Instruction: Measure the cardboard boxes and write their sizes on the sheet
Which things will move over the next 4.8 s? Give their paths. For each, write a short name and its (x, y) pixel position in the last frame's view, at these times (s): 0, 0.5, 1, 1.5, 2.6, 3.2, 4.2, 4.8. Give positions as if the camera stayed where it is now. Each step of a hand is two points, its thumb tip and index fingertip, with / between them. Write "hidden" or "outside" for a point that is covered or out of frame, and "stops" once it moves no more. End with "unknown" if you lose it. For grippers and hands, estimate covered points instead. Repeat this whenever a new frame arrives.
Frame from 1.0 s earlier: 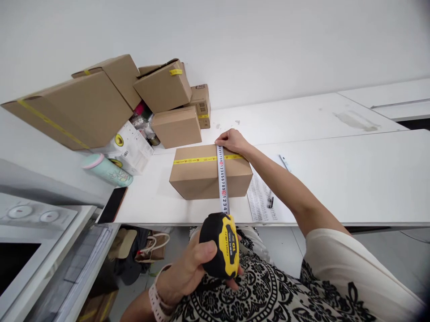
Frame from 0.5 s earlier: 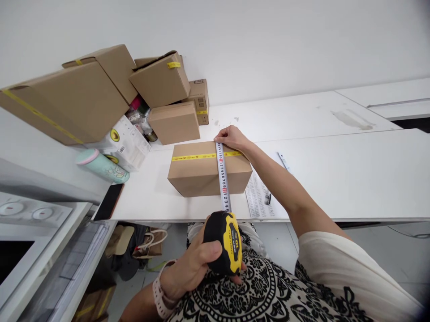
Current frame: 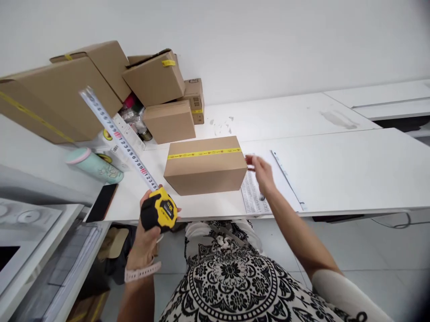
yellow and black tape measure: (159, 210) (150, 191) (170, 177) (182, 176) stops
black and clear pen: (262, 196) (262, 196) (262, 196) (265, 183) (285, 175) (291, 170) stops
left hand: (162, 215)/(156, 186) (146, 190)/(156, 174) (173, 175)/(179, 161) (195, 183)/(189, 156) (271, 217)/(272, 189) stops
right hand: (253, 152)/(245, 154) (241, 154)/(240, 148) (252, 154)/(250, 151) (262, 179)/(264, 177) (265, 171)/(268, 172) (267, 172)/(274, 176) stops

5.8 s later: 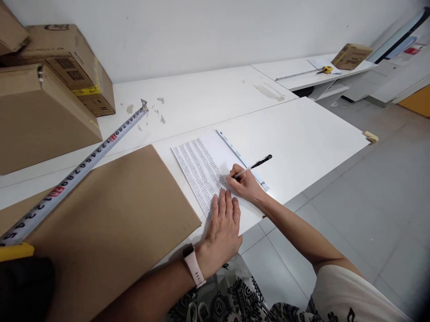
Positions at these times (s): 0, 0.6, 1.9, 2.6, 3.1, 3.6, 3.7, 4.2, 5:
yellow and black tape measure: (21, 284) (21, 284) (21, 284) (21, 284) (14, 291) outside outside outside outside
black and clear pen: (251, 167) (251, 168) (253, 167) (253, 174) (203, 184) stops
right hand: (226, 178)/(235, 180) (226, 178)/(235, 180) (228, 177)/(235, 179) (230, 168)/(230, 169) (234, 170)/(222, 161) (235, 168)/(227, 162) (238, 165)/(230, 158) (183, 192)/(156, 181) (157, 216)/(126, 183)

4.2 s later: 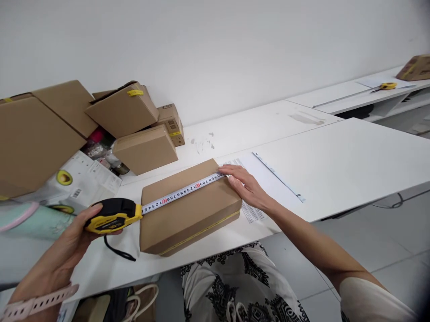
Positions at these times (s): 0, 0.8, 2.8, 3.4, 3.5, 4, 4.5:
yellow and black tape measure: (116, 222) (105, 225) outside (88, 311) (86, 314) outside (81, 263)
small cardboard box with yellow tape: (189, 207) (189, 207) (171, 196) (169, 201) stops
right hand: (231, 176)/(218, 171) (217, 191)/(204, 172) (180, 216)/(174, 201) (189, 165)/(181, 162) (187, 167)/(179, 165) (185, 174)/(175, 172) (211, 170)/(206, 161)

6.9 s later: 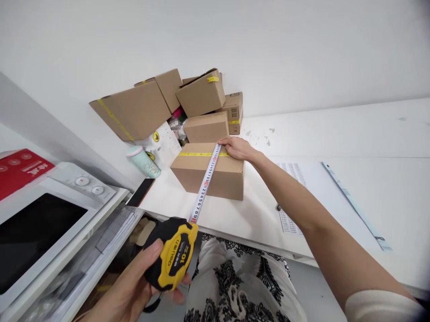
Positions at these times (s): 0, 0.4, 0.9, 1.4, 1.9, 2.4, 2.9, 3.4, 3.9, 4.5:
yellow and black tape measure: (172, 254) (173, 254) (173, 254) (164, 214) (203, 146) (203, 155) stops
black and clear pen: (279, 206) (279, 206) (279, 206) (279, 206) (285, 192) (281, 196) (358, 207) (361, 210) stops
left hand: (159, 241)/(177, 240) (164, 239)/(185, 244) (163, 241)/(182, 246) (165, 222)/(168, 191) (210, 154)/(203, 138) unknown
right hand: (227, 147)/(216, 144) (226, 148)/(216, 145) (226, 148)/(216, 146) (223, 132)/(214, 126) (295, 175)/(287, 175) (298, 184)/(295, 189) (314, 193)/(319, 197) (314, 200)/(324, 205) stops

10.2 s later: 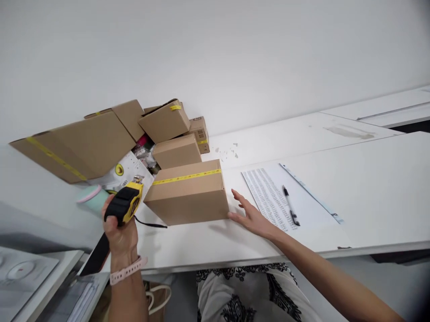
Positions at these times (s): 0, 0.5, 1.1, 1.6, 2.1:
yellow and black tape measure: hidden (138, 210) (197, 199) (140, 205) (146, 209)
small cardboard box with yellow tape: (188, 192) (205, 203) (213, 208) stops
right hand: (229, 214)/(231, 189) (236, 194)/(237, 180) (226, 184)/(232, 199) (247, 177)/(253, 184) (241, 175)/(243, 181)

